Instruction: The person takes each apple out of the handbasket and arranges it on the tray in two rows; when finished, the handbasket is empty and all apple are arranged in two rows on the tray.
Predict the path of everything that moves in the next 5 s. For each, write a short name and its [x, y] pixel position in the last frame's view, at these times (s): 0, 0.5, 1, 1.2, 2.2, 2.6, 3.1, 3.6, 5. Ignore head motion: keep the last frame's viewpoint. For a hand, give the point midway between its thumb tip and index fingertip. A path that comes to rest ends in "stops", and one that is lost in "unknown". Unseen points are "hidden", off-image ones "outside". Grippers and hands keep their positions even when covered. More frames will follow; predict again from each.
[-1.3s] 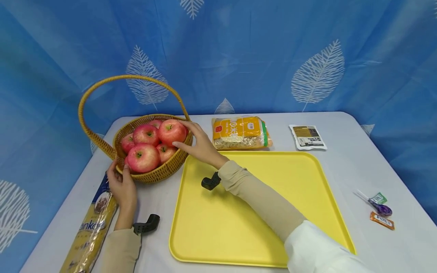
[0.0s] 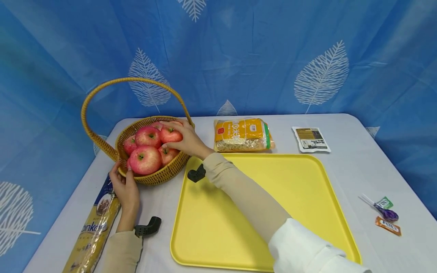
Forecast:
red apple: [171, 133] [173, 133] [175, 136] [179, 140] [195, 168] stops
right hand: [162, 134] [163, 138] [166, 139] [171, 144] [188, 171] [189, 166] [187, 162] [164, 163] [140, 159]

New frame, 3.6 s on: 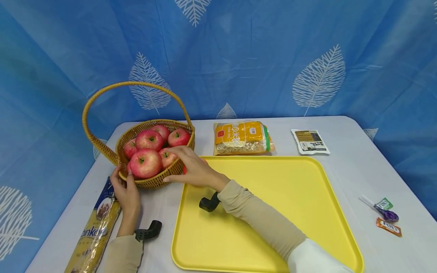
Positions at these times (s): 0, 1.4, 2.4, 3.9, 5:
red apple: [145, 164] [144, 163] [152, 159] [224, 149] [234, 168]
right hand: [165, 166] [140, 162] [145, 165] [221, 151] [231, 169]

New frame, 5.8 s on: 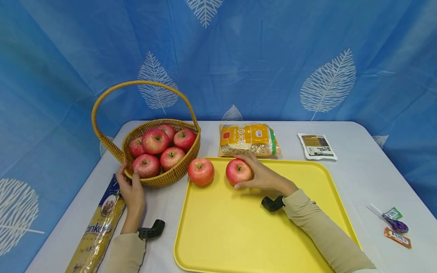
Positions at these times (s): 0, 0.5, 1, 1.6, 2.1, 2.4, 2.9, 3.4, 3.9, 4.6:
red apple: [155, 141] [155, 141] [155, 141] [155, 141] [155, 141] [155, 141] [153, 141] [153, 141] [153, 142] [149, 158]
right hand: [236, 171] [236, 168] [216, 161] [172, 154] [157, 139] [156, 137] [148, 134] [150, 139] [151, 138] [143, 152]

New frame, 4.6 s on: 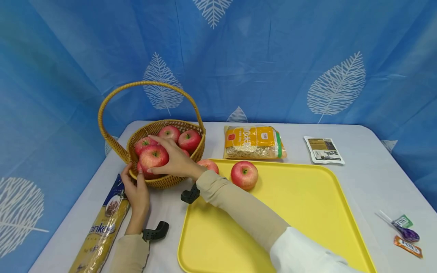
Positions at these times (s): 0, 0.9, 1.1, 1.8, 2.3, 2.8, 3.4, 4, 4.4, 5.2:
red apple: [154, 159] [174, 163] [180, 163] [235, 159] [284, 160] [290, 173] [290, 177] stops
right hand: [148, 153] [166, 163] [173, 163] [229, 161] [278, 162] [286, 171] [286, 175] [287, 176] [292, 172] [291, 155]

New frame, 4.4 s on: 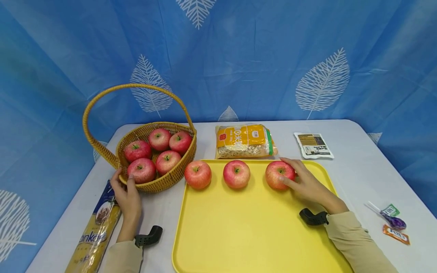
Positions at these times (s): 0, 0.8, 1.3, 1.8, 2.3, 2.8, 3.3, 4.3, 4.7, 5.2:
red apple: [168, 162] [168, 162] [168, 162] [168, 162] [168, 162] [166, 162] [165, 162] [163, 159] [163, 152] [164, 150]
right hand: [282, 169] [281, 152] [237, 144] [187, 156] [162, 157] [160, 158] [164, 161] [162, 156] [161, 148] [157, 148]

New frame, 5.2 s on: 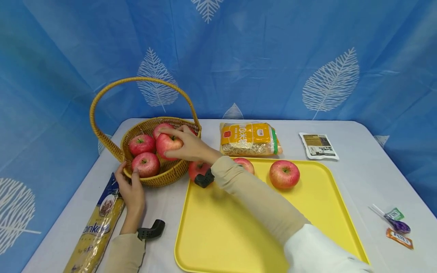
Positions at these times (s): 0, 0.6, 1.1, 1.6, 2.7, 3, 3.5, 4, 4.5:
red apple: [169, 146] [200, 147] [267, 145] [322, 162] [328, 178] stops
right hand: [162, 142] [191, 146] [260, 145] [316, 162] [323, 177] [322, 177] [328, 177] [330, 170] [297, 169]

